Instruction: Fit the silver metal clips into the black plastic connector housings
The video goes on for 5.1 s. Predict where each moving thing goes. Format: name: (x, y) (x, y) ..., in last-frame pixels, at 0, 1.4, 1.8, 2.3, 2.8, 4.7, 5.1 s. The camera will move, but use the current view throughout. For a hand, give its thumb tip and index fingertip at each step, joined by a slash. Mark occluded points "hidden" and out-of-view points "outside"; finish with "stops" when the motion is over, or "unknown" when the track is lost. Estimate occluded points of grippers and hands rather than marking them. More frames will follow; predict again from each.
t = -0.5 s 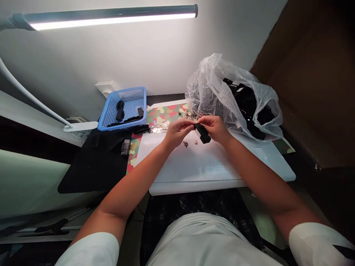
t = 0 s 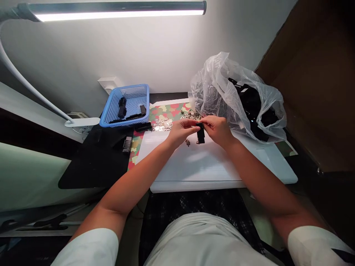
black plastic connector housing: (201, 133) (205, 133) (180, 114) (183, 117) (188, 122) (192, 126) (191, 125)
left hand: (202, 129)/(200, 124) (197, 123)/(200, 122) (180, 111)/(179, 110) (182, 112)/(186, 111) (189, 116)/(192, 117) (197, 120)/(194, 124) (195, 119)/(195, 122)
right hand: (202, 123)/(197, 125) (200, 124)/(197, 125) (204, 120)/(200, 119) (196, 127)/(193, 128) (196, 127)/(195, 127) (191, 133)/(191, 134) (193, 129)/(194, 130)

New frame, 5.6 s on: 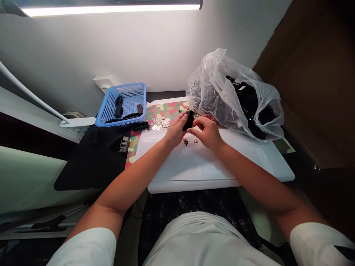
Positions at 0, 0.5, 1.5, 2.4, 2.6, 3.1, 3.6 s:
black plastic connector housing: (189, 120) (196, 122) (197, 127) (199, 122) stops
left hand: (191, 113)/(190, 114) (202, 139)/(193, 125) (197, 131)/(197, 123) (197, 127)/(194, 122) stops
right hand: (186, 129)/(195, 129) (200, 112)/(197, 115) (194, 126)/(191, 120) (194, 123)/(196, 122) (194, 124)/(194, 123) (194, 122)/(195, 126) (193, 123)/(196, 126)

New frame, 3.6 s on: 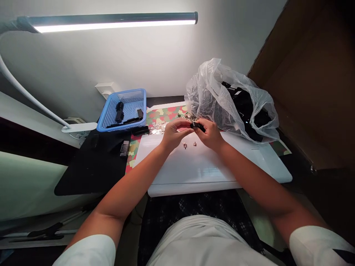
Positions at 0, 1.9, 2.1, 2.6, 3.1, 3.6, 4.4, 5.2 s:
black plastic connector housing: (131, 120) (131, 120) (131, 120) (139, 115) (146, 110) (175, 138) (177, 137) (181, 142)
left hand: (195, 131)/(191, 125) (183, 119)/(184, 120) (163, 108)/(164, 107) (133, 121)/(131, 121) (143, 113)/(145, 108) (172, 136)/(176, 135) (174, 137)/(177, 137) (178, 141)/(182, 141)
right hand: (191, 127)/(195, 130) (241, 104)/(254, 92) (214, 119)/(216, 113) (198, 121)/(196, 124) (309, 103)/(293, 104) (260, 142)/(260, 139) (257, 149)/(263, 144) unknown

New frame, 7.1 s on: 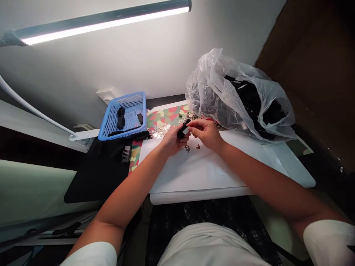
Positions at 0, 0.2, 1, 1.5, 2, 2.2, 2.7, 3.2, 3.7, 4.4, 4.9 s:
black plastic connector housing: (184, 129) (184, 129) (186, 129) (186, 130) (186, 129) (186, 130) (188, 131) (176, 121) (178, 122) (182, 126) (174, 126)
small flat silver plate: (186, 131) (186, 131) (187, 130) (188, 131) (188, 130) (188, 130) (189, 129) (176, 121) (179, 122) (183, 126) hidden
small silver metal clip: (198, 146) (198, 146) (198, 146) (198, 146) (198, 146) (198, 146) (198, 146) (198, 148) (197, 149) (192, 126) (188, 131)
left hand: (186, 122)/(187, 129) (187, 122)/(187, 130) (188, 122)/(188, 130) (188, 122)/(188, 129) (188, 122)/(189, 130) (188, 122)/(189, 130) (189, 123)/(192, 129) (174, 116)/(182, 116) (176, 118)/(185, 117) (183, 121)/(189, 121) (178, 115)/(179, 121)
right hand: (187, 129)/(186, 127) (187, 128)/(186, 127) (188, 127)/(187, 127) (187, 127)/(188, 127) (187, 127)/(188, 127) (189, 128)/(188, 127) (184, 130)/(186, 119) (201, 151)/(199, 150) (202, 149)/(199, 151) (196, 127)/(195, 126) (190, 131)/(189, 129)

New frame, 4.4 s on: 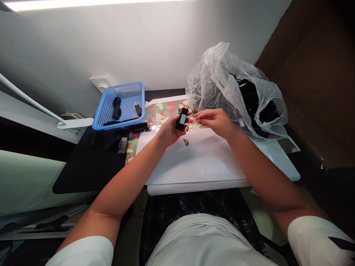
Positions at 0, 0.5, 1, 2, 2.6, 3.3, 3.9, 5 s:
black plastic connector housing: (182, 119) (174, 119) (176, 118) (183, 117) (186, 119) (189, 121) (195, 131) (204, 139)
small flat silver plate: (183, 119) hidden hidden hidden hidden hidden hidden (201, 140)
left hand: (183, 114)/(189, 114) (179, 107)/(179, 114) (189, 121)/(182, 119) (188, 117)/(185, 111) (192, 125)/(190, 115) (197, 129)/(195, 120) (197, 134)/(198, 127) (194, 130)/(193, 133)
right hand: (196, 121)/(195, 120) (190, 124)/(189, 123) (190, 123)/(191, 125) (191, 123)/(196, 128) (189, 124)/(196, 128) (189, 125)/(191, 128) (190, 128)/(195, 133) (192, 130)/(193, 132)

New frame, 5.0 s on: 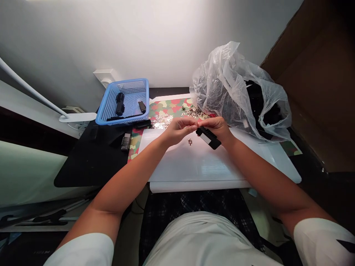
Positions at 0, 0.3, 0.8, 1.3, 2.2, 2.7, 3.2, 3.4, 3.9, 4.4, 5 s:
black plastic connector housing: (209, 137) (210, 136) (200, 132) (179, 116) (183, 120) (189, 122) (189, 122) (190, 119) (199, 120) (204, 129) (202, 130)
left hand: (200, 128)/(198, 131) (199, 125)/(196, 133) (198, 125)/(196, 124) (177, 107)/(180, 107) (182, 112)/(188, 109) (190, 115)/(194, 113) (191, 115)/(194, 113) (188, 111)/(188, 108) (202, 133)/(196, 124) (202, 128)/(201, 119) (202, 131)/(198, 126)
right hand: (198, 127)/(197, 130) (198, 128)/(197, 130) (196, 123)/(194, 124) (206, 120)/(202, 115) (194, 125)/(194, 126) (192, 131)/(192, 133) (189, 133)/(190, 133) (194, 122)/(195, 119) (202, 110)/(199, 112) (199, 119)/(196, 116) (196, 127)/(200, 135)

